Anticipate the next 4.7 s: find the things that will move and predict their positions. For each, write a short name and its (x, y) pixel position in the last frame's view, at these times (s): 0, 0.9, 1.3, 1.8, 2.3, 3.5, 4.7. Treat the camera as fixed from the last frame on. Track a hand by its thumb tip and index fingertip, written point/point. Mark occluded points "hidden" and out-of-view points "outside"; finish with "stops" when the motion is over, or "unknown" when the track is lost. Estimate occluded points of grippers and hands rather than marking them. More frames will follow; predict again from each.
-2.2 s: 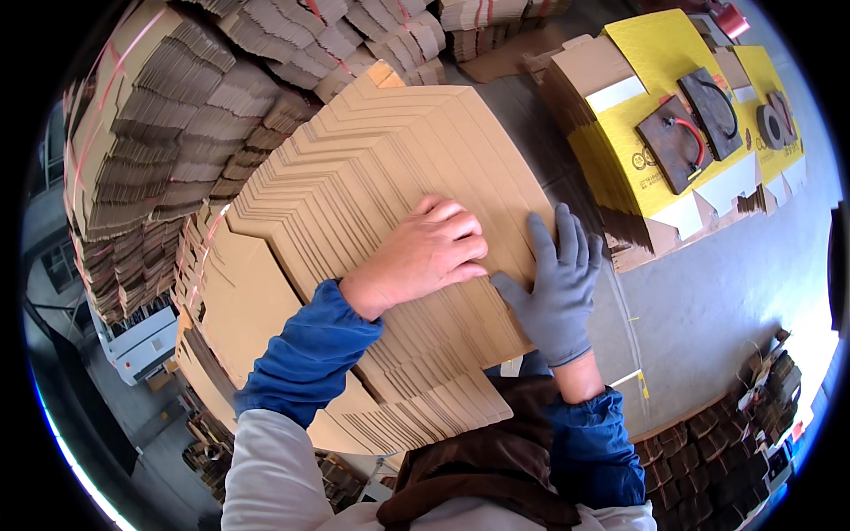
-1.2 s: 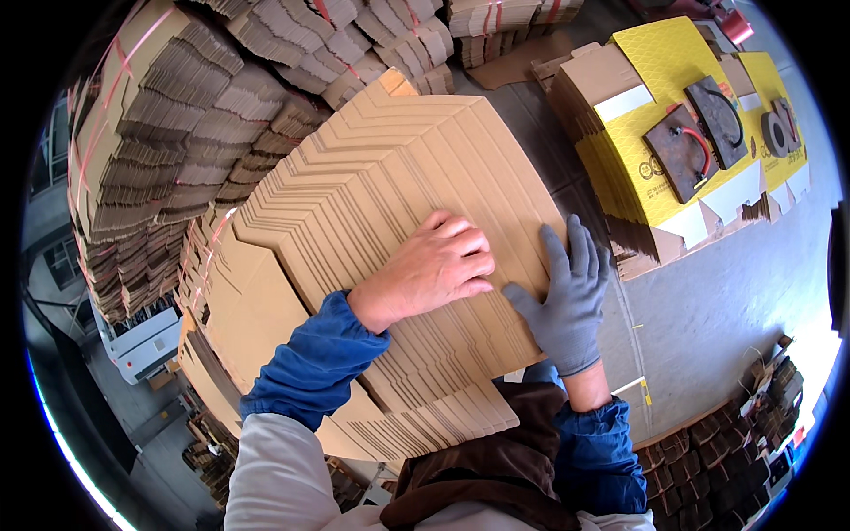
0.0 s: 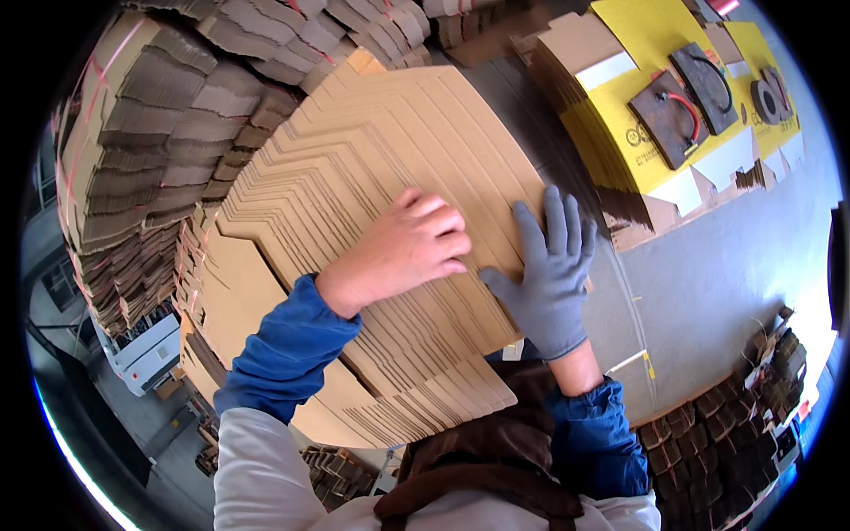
left hand: (457, 270)/(454, 254) (466, 278)/(454, 257) (460, 283)/(449, 262) (455, 284)/(444, 264) (455, 284)/(445, 264) (451, 282)/(437, 260) (450, 290)/(436, 269)
right hand: (489, 272)/(521, 205) (485, 271)/(513, 203) (484, 275)/(516, 203) (484, 273)/(517, 201) (485, 272)/(518, 200) (472, 273)/(503, 209) unknown

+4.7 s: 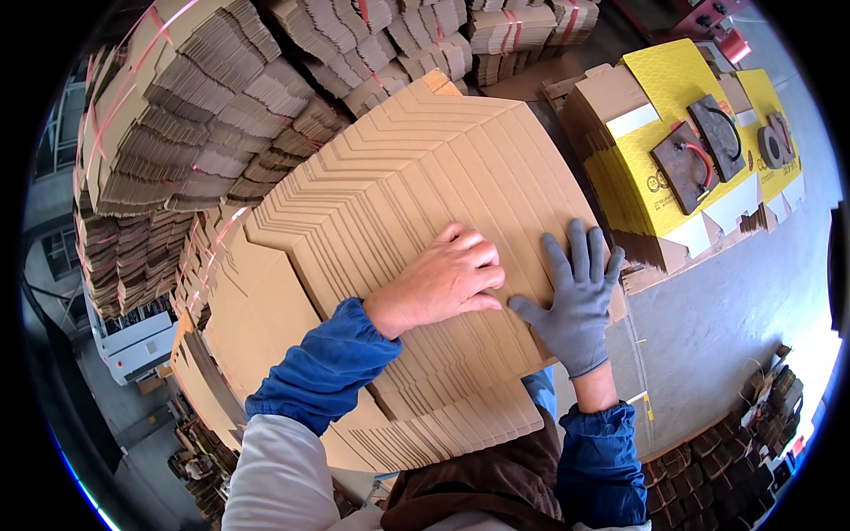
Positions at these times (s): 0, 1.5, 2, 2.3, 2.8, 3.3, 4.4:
left hand: (495, 311)/(485, 290) (490, 312)/(484, 291) (492, 314)/(479, 293) (487, 317)/(474, 297) (486, 318)/(473, 299) (482, 319)/(471, 298) (463, 321)/(459, 303)

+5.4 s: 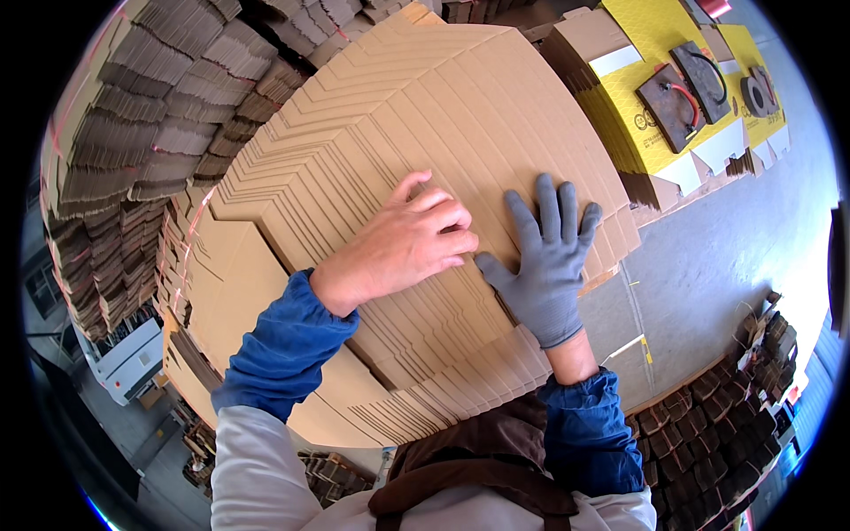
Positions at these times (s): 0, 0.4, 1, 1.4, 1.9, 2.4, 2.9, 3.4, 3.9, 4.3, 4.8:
fanned stack of flat brown cardboard box blanks: (420, 212) (417, 213) (413, 214) (409, 216) stops
left hand: (454, 264)/(459, 250) (457, 266)/(462, 253) (470, 267)/(462, 258) (464, 271)/(455, 263) (461, 274)/(452, 265) (458, 274)/(445, 265) (457, 273)/(442, 266) (456, 274)/(446, 265) (440, 277)/(432, 264) stops
right hand: (485, 257)/(513, 196) (484, 255)/(513, 195) (480, 255)/(513, 194) (482, 256)/(516, 193) (484, 255)/(517, 193) (480, 257)/(516, 193) (481, 255)/(515, 191) (481, 256)/(516, 192) (464, 268)/(491, 209) stops

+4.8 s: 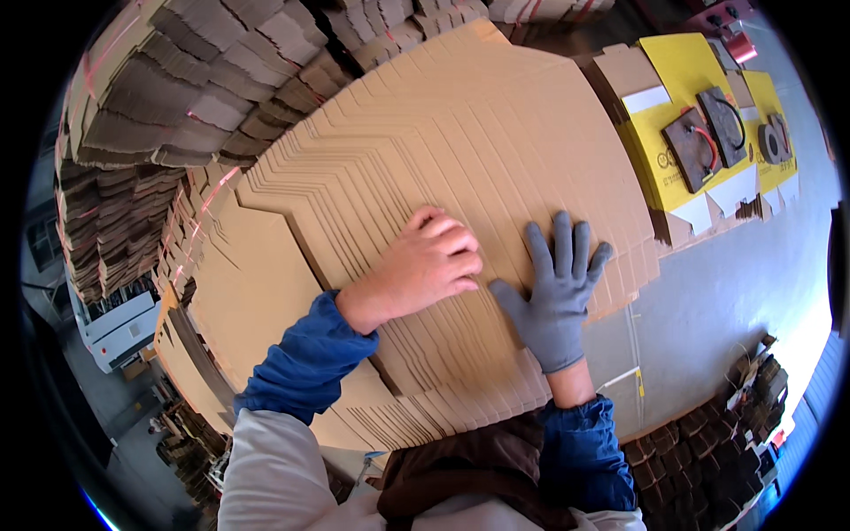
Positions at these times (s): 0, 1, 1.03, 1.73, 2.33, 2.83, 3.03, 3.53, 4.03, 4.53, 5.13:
left hand: (472, 289)/(467, 274) (469, 291)/(463, 276) (469, 291)/(463, 276) (470, 300)/(464, 279) (461, 303)/(451, 286) (458, 302)/(452, 283) (454, 302)/(446, 280) (463, 303)/(452, 281) (460, 302)/(450, 281) stops
right hand: (499, 281)/(533, 228) (497, 281)/(530, 227) (497, 281)/(531, 227) (489, 292)/(526, 234) (489, 293)/(527, 234) (491, 288)/(528, 232) (488, 288)/(523, 230) (492, 287)/(530, 231) (493, 290)/(532, 230) (490, 290)/(529, 232) (484, 295)/(521, 238)

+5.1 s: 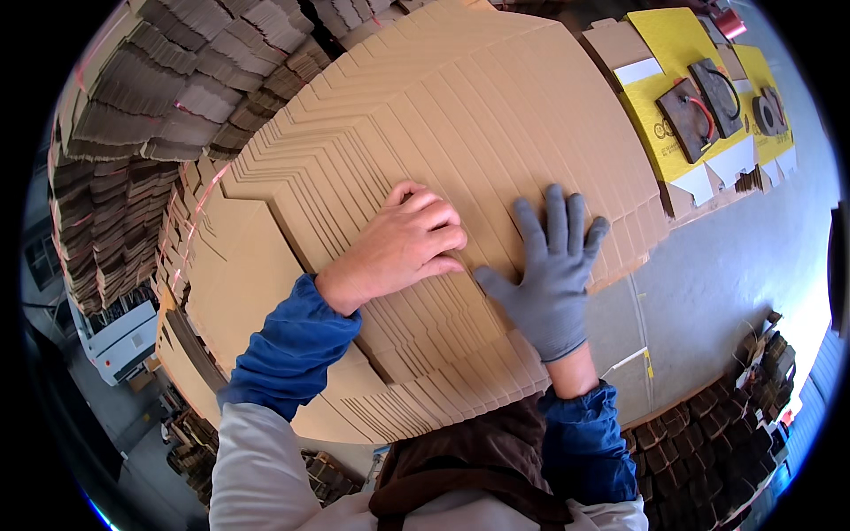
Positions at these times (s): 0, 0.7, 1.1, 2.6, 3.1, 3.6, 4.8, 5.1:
fanned stack of flat brown cardboard box blanks: (444, 207) (437, 210) (431, 205) (424, 208) (428, 208) (428, 214) (424, 219) (420, 219)
left hand: (458, 273)/(449, 252) (456, 279)/(452, 258) (463, 280)/(456, 261) (451, 286)/(443, 270) (449, 285)/(443, 269) (435, 278)/(430, 265) (428, 291)/(420, 276) (428, 296)/(418, 279)
right hand: (487, 265)/(523, 201) (483, 269)/(518, 204) (481, 271)/(521, 207) (482, 273)/(522, 206) (481, 270)/(521, 205) (466, 280)/(502, 224) (453, 288)/(489, 231) (454, 288)/(487, 231)

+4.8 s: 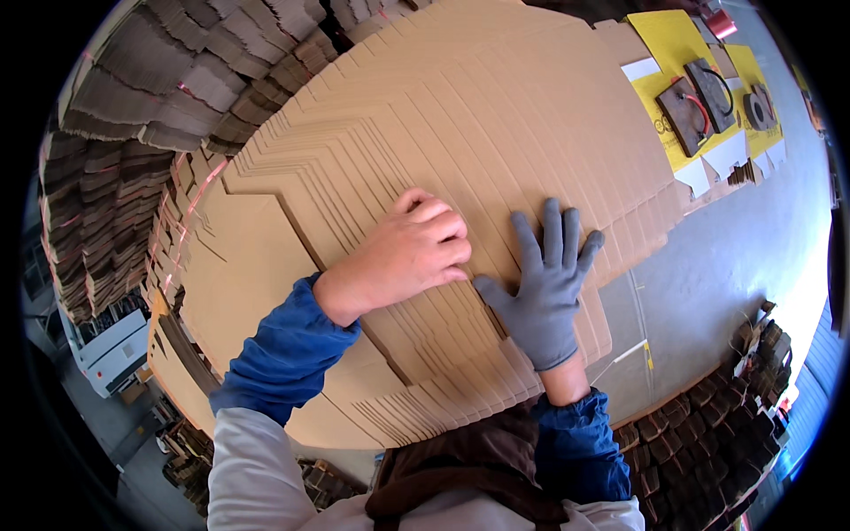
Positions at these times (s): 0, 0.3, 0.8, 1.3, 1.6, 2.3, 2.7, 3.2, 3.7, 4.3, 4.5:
fanned stack of flat brown cardboard box blanks: (454, 204) (449, 205) (445, 208) (445, 207) (450, 207) (471, 215) (468, 211) (462, 208) (461, 209) (457, 210) (455, 212)
left hand: (458, 280)/(452, 263) (458, 284)/(450, 266) (453, 291)/(444, 273) (450, 293)/(440, 276) (451, 290)/(442, 274) (384, 182)/(390, 167) (385, 174)/(383, 166) (390, 172)/(381, 164) (395, 170)/(382, 161) (403, 165)/(395, 158) (416, 236)/(414, 225)
right hand: (483, 276)/(520, 216) (483, 277)/(518, 216) (485, 277)/(520, 216) (484, 276)/(520, 216) (485, 275)/(522, 216) (480, 307)/(491, 302) (478, 303)/(486, 300) (480, 297)/(489, 301) (481, 295)/(490, 299) (470, 288)/(492, 277) (469, 289)/(491, 275)

